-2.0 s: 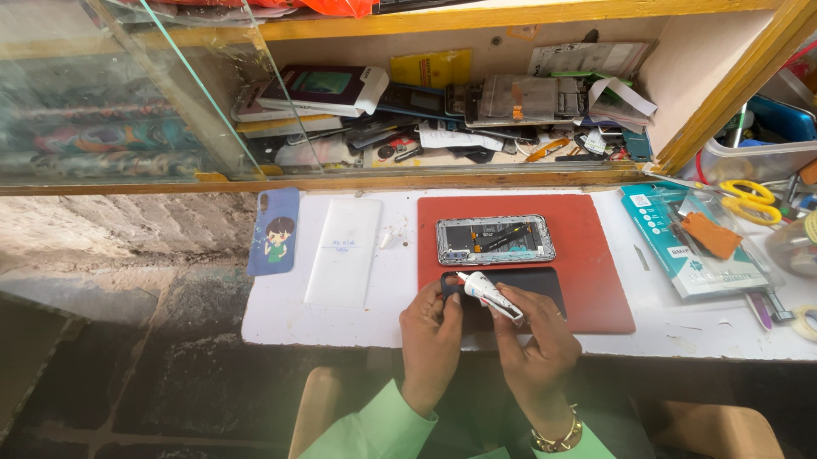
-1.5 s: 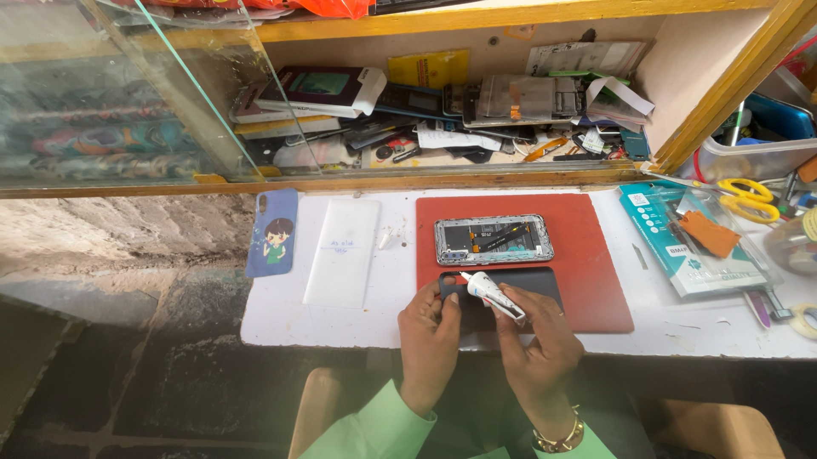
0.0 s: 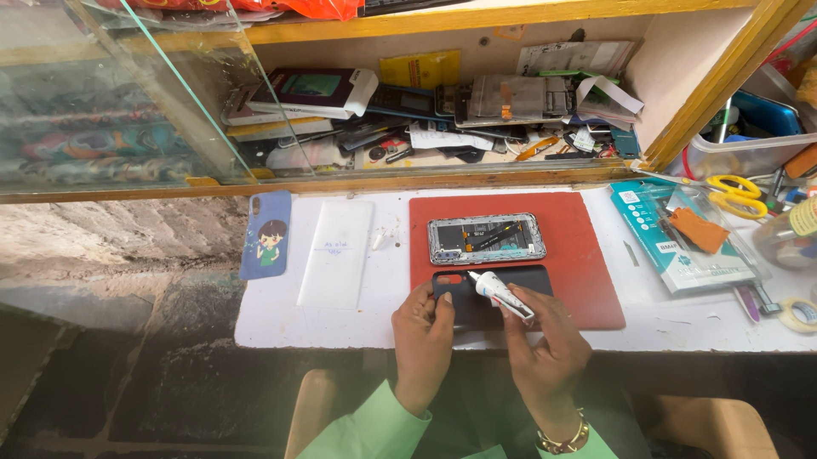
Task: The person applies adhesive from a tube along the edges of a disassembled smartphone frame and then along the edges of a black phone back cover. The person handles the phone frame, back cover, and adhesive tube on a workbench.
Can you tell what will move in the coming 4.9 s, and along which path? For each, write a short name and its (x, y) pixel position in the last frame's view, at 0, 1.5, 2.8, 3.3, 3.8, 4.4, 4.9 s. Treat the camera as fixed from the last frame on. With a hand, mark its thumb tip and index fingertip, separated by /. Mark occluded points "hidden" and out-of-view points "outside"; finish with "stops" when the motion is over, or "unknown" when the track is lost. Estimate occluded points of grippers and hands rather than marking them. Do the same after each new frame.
white adhesive tube: (502, 296) (518, 294) (519, 294) (527, 293) (532, 292) (540, 293) (547, 291)
right hand: (505, 306)/(515, 287) (524, 304)/(533, 286) (525, 304)/(535, 287) (533, 304)/(544, 286) (537, 304)/(547, 286) (542, 303)/(555, 285) (550, 302)/(561, 283)

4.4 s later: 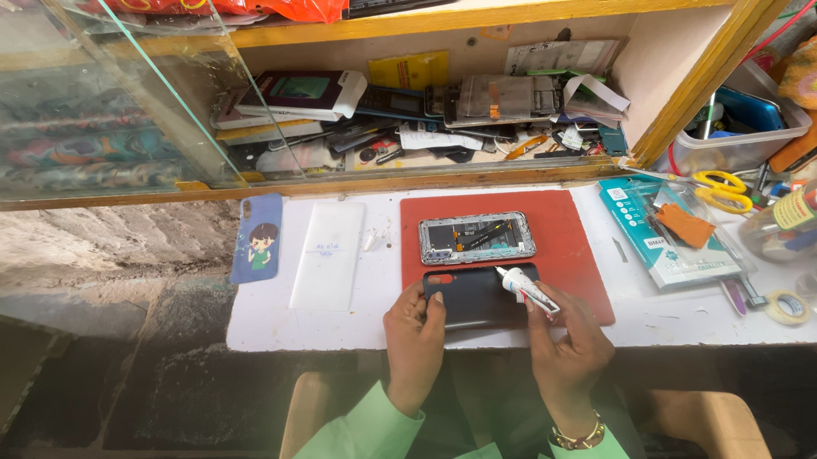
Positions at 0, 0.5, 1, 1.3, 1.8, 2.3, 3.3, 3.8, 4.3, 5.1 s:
white adhesive tube: (529, 291) (536, 289) (545, 288) (548, 288) (557, 287) (564, 288) (584, 303) (546, 303) (509, 350) (492, 311)
black phone back cover: (483, 297) (483, 298) (483, 296) (483, 296) (485, 296) (485, 297) (480, 293) (516, 298) (492, 355) (481, 345)
left hand: (440, 297)/(443, 281) (441, 296)/(444, 281) (440, 297)/(444, 281) (440, 297)/(444, 281) (439, 297)/(443, 282) (439, 297)/(444, 283) (434, 295)/(437, 281) (490, 344)/(475, 312) (474, 318)/(480, 306) (466, 308)/(471, 303)
right hand: (531, 301)/(543, 282) (539, 299)/(549, 281) (547, 298)/(558, 282) (553, 299)/(563, 283) (560, 297)/(572, 281) (567, 298)/(579, 280) (585, 314)/(597, 297) (564, 316)/(556, 301) (529, 349)/(517, 334) (500, 323)/(506, 296)

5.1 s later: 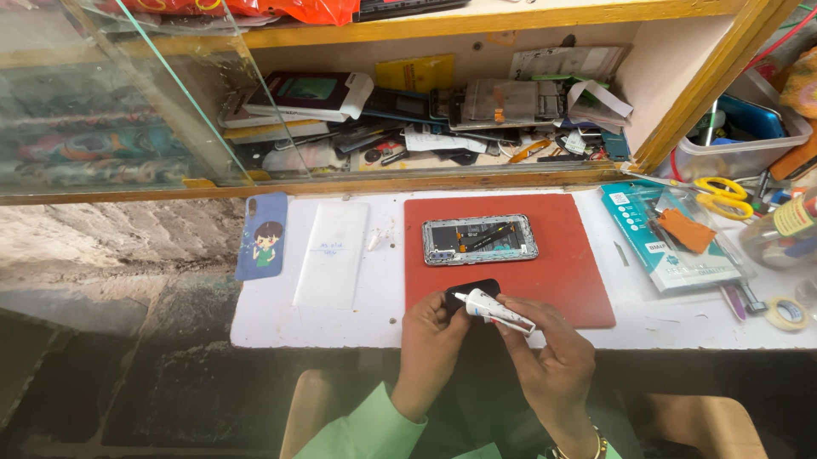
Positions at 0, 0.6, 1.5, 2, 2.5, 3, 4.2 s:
white adhesive tube: (495, 311) (491, 308) (506, 304) (516, 303) (525, 301) (536, 300) (504, 306)
right hand: (503, 322)/(509, 296) (497, 319)/(503, 295) (512, 315)/(519, 291) (524, 315)/(530, 293) (531, 312)/(541, 291) (541, 311)/(552, 289) (510, 317)/(517, 293)

